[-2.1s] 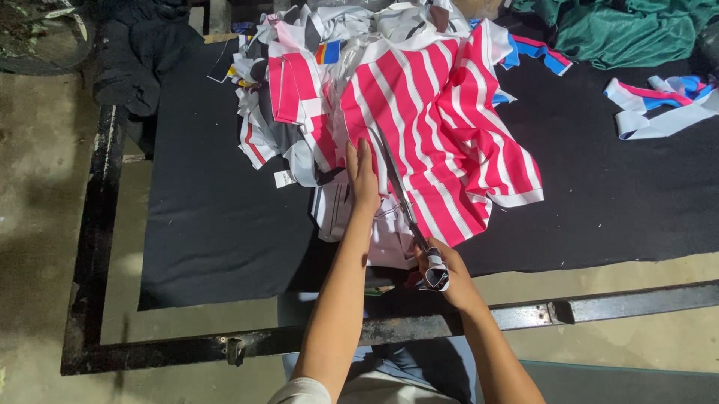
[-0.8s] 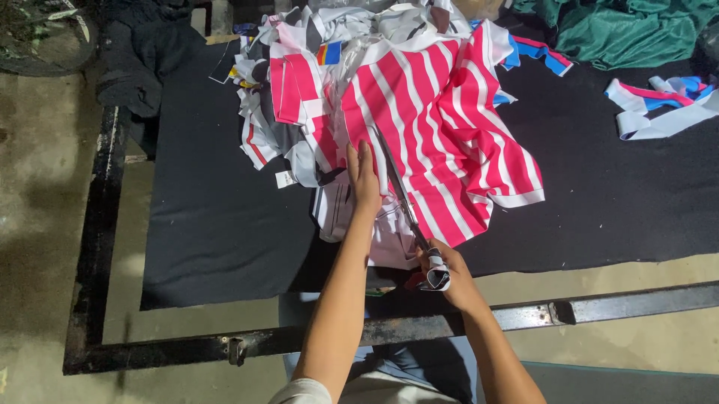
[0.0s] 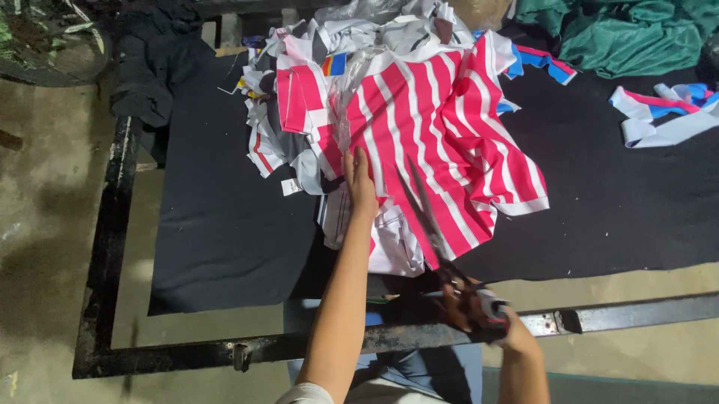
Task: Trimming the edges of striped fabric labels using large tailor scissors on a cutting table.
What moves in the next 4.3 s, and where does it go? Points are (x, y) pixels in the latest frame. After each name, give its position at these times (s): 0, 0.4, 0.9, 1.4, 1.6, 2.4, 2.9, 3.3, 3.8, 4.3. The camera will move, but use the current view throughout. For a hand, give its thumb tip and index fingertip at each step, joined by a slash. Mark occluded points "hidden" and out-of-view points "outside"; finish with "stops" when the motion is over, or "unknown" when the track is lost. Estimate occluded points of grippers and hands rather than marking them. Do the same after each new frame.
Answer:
large tailor scissors: (443, 256) (559, 193) (574, 182) stops
pink and white striped fabric: (442, 148) (443, 150) (441, 153) (444, 152) (442, 150) (442, 150) (470, 151) (471, 153) (473, 150) (469, 157)
left hand: (360, 150)/(348, 150) (368, 151)/(351, 152) (370, 156)/(375, 155) (371, 149)/(360, 147) (371, 149)/(361, 145) (377, 148)/(368, 142) (439, 209)/(437, 208) (438, 215)/(444, 212) (428, 194)/(434, 175) (410, 190)/(418, 187)
right hand: (469, 279)/(449, 286) (554, 231)/(564, 212) (585, 216)/(585, 198) (470, 181)/(476, 165) (433, 191)/(433, 177) (427, 193)/(424, 184) (426, 184)/(446, 156) (438, 183)/(442, 173) (510, 164)/(504, 159) (490, 165)/(491, 159)

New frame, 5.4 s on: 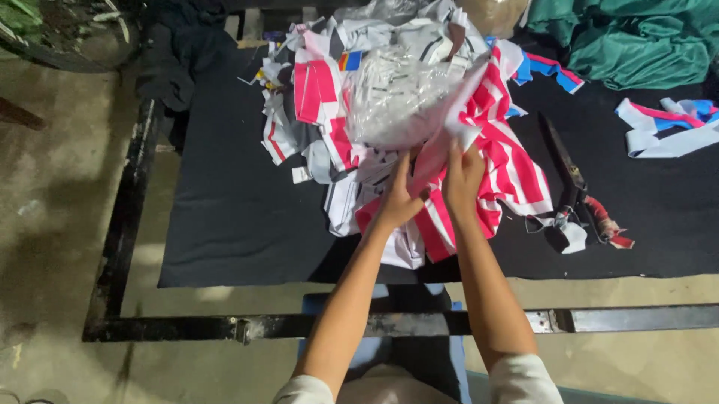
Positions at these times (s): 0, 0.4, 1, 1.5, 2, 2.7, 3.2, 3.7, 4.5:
large tailor scissors: (577, 185) (577, 185) (577, 185) (577, 185) (577, 185) (577, 185) (574, 187) (572, 189) (536, 199)
pink and white striped fabric: (474, 151) (476, 157) (481, 177) (472, 192) (469, 195) (443, 153) (441, 154) (437, 159) (430, 160)
left hand: (431, 189)/(416, 145) (393, 169)/(397, 168) (449, 221)/(458, 204) (399, 176)/(402, 172) (404, 198)/(412, 206) (365, 145)/(334, 134) (375, 148)/(371, 159) (375, 173)/(376, 155) (368, 159)/(367, 149)
right hand: (452, 149)/(445, 148) (415, 181)/(423, 171) (546, 170)/(549, 157) (558, 181)/(548, 180) (547, 172)/(537, 180) (496, 126)/(515, 114) (573, 212)/(584, 210) (561, 212)/(576, 209) (530, 226)/(520, 228)

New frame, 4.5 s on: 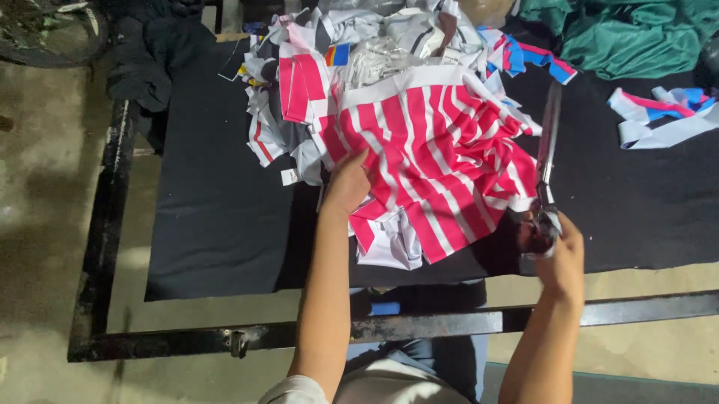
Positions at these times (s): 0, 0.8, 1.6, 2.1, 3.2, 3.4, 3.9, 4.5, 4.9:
large tailor scissors: (544, 196) (432, 235) (427, 247) (428, 246) (421, 224) (422, 222) (424, 224) stops
left hand: (367, 158)/(366, 147) (374, 152)/(365, 158) (357, 141)/(353, 146) (362, 143)/(354, 145) (390, 159)/(389, 152) (393, 169)/(392, 157) (379, 156)/(379, 155) (377, 162)/(376, 173) (376, 162)/(375, 175)
right hand: (537, 224)/(527, 226) (435, 284)/(425, 279) (451, 302)/(438, 296) (445, 300)/(437, 293) (429, 264)/(429, 272) (430, 261)/(429, 268) (432, 257)/(435, 266) (433, 258)/(445, 273) (436, 258)/(448, 275)

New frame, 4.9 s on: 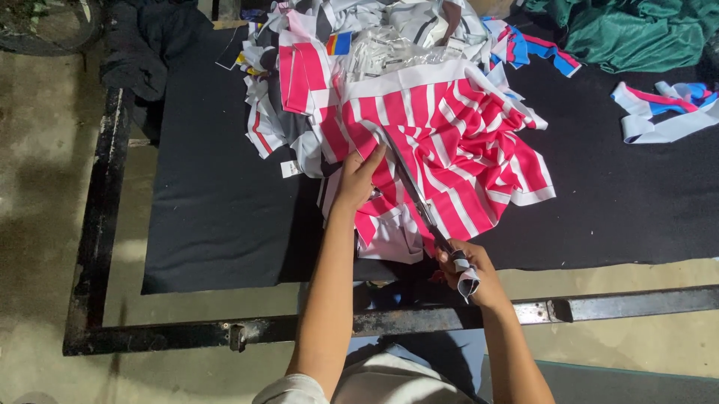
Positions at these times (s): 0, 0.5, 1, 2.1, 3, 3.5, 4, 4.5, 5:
large tailor scissors: (430, 219) (430, 221) (427, 220) (427, 212) (423, 201) (422, 206) stops
left hand: (377, 153)/(376, 166) (378, 154)/(374, 171) (380, 154)/(379, 165) (392, 158)/(389, 135) (397, 163)/(392, 134) (383, 154)/(379, 133) (368, 141)/(369, 133) (365, 137)/(365, 129) (386, 146)/(385, 135)
right hand: (437, 251)/(449, 268) (437, 251)/(448, 269) (430, 257)/(437, 273) (434, 241)/(439, 256) (432, 231)/(438, 250) (423, 240)/(429, 255) (418, 246)/(424, 262) (424, 242)/(431, 262) (428, 246)/(430, 261)

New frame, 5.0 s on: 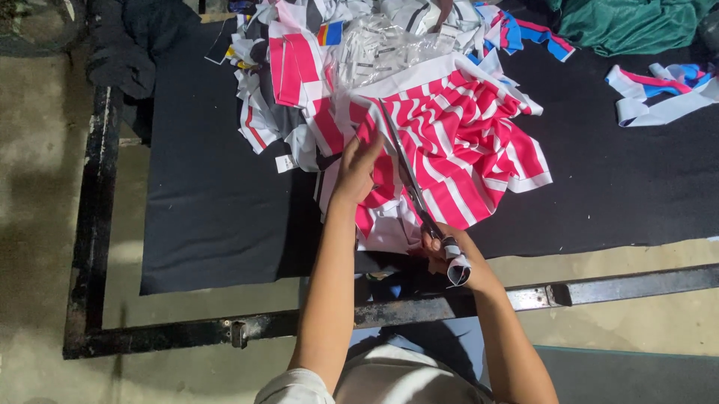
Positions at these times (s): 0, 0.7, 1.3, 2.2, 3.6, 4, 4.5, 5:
left hand: (381, 139)/(380, 127) (393, 150)/(390, 131) (387, 153)/(387, 131) (389, 155)/(386, 131) (397, 163)/(389, 129) (398, 164)/(389, 134) (403, 169)/(393, 133) (403, 169)/(391, 131)

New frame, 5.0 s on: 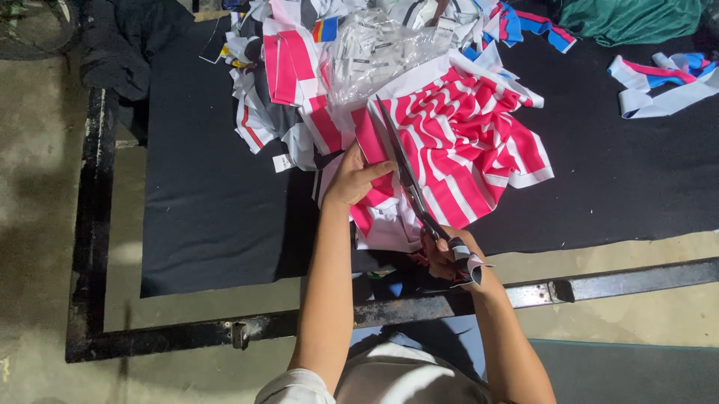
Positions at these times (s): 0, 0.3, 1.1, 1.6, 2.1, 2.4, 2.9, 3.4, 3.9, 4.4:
large tailor scissors: (415, 198) (416, 198) (414, 200) (417, 202) (524, 237) (569, 175) (594, 178) stops
pink and white striped fabric: (445, 137) (444, 138) (445, 139) (446, 139) (443, 140) (441, 148) (442, 141) (466, 147) (507, 143) (518, 141)
left hand: (400, 166)/(388, 128) (400, 168)/(388, 130) (397, 169)/(386, 129) (399, 171)/(389, 131) (371, 146)/(363, 123) (354, 137)/(347, 130) (366, 134)/(358, 121) (425, 177)/(439, 137) (383, 139)/(373, 148) (396, 143)/(391, 133)
right hand: (437, 237)/(434, 256) (436, 239)/(432, 255) (437, 236)/(435, 258) (436, 240)/(435, 260) (529, 289)/(525, 269) (563, 212)/(572, 212) (501, 164)/(509, 148) (497, 130)/(488, 125) (604, 149)/(599, 132) (596, 138)/(586, 128)

